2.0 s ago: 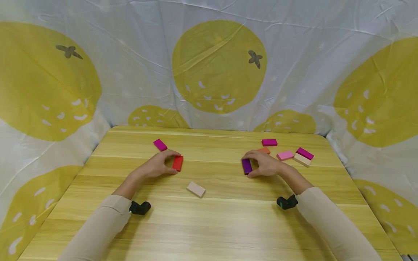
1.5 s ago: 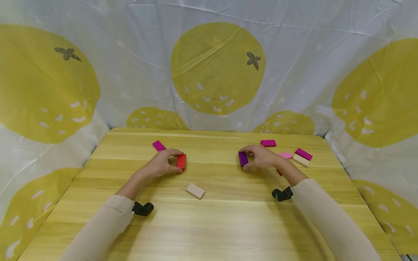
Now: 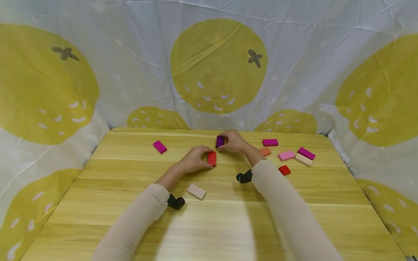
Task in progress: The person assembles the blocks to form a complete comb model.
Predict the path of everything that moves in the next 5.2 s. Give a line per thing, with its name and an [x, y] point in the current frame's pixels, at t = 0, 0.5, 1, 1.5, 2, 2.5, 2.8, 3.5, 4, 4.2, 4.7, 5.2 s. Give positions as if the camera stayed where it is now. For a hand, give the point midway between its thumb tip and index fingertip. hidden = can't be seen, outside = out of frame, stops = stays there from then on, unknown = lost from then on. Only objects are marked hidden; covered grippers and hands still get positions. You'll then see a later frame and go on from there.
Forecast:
left hand: [209, 160] [204, 159] [207, 158] [208, 156] [208, 156] [208, 157] [208, 157] [199, 162] [190, 176] [192, 185] [192, 192] [194, 186]

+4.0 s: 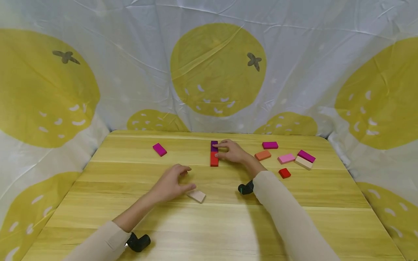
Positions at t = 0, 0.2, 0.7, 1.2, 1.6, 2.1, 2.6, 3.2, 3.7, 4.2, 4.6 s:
natural wood block: [197, 195] [197, 195] [195, 192] [198, 188] [208, 180] [214, 175] stops
left hand: [189, 179] [192, 188] [191, 195] [194, 189] [205, 181] [210, 176] [210, 176] [209, 176] [209, 174] [211, 159] [212, 159]
right hand: [210, 151] [211, 151] [211, 151] [211, 150] [210, 150] [210, 150] [210, 150] [210, 150] [210, 149] [223, 142] [243, 148]

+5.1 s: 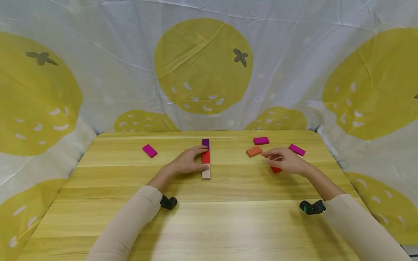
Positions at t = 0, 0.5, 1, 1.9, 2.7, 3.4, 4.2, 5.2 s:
small red square block: [276, 169] [276, 168] [273, 168] [240, 178] [225, 185] [215, 186] [212, 187] [206, 183]
right hand: [261, 159] [270, 170] [267, 169] [236, 181] [220, 189] [209, 189] [209, 187] [202, 186]

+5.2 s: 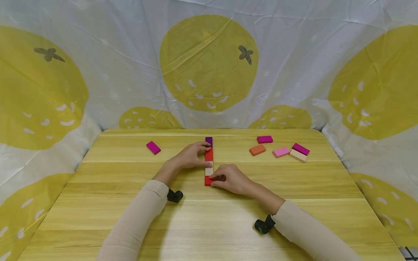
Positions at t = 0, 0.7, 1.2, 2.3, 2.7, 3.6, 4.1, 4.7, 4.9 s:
magenta block: [153, 148] [153, 148] [153, 148] [153, 148] [153, 148] [153, 150] [164, 156] [183, 180] [189, 186]
left hand: [207, 157] [207, 157] [206, 155] [172, 144] [150, 144] [150, 150] [161, 158] [180, 181] [186, 187]
right hand: [205, 183] [209, 177] [210, 172] [205, 170] stops

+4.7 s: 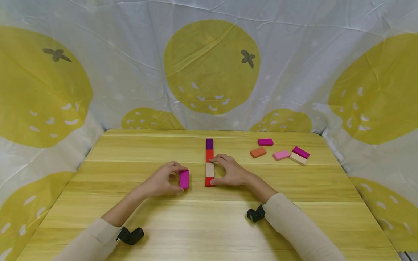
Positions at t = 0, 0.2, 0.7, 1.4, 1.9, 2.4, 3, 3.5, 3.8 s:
magenta block: [184, 179] [190, 185] [200, 196] [206, 195] [208, 195] stops
left hand: [181, 182] [187, 188] [196, 198] [198, 197] [200, 197] [201, 197] [201, 197] [201, 190] [199, 178]

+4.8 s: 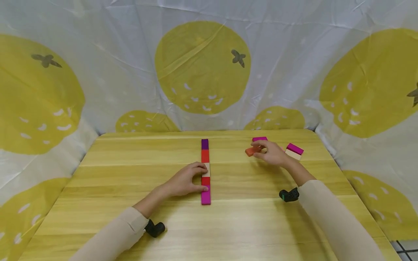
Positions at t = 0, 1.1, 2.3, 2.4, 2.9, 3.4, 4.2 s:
orange block: [253, 151] [254, 153] [233, 192] [231, 196] [220, 214] [218, 215] [210, 216]
right hand: [248, 150] [250, 154] [230, 196] [227, 202] [217, 220] [214, 213] [207, 220]

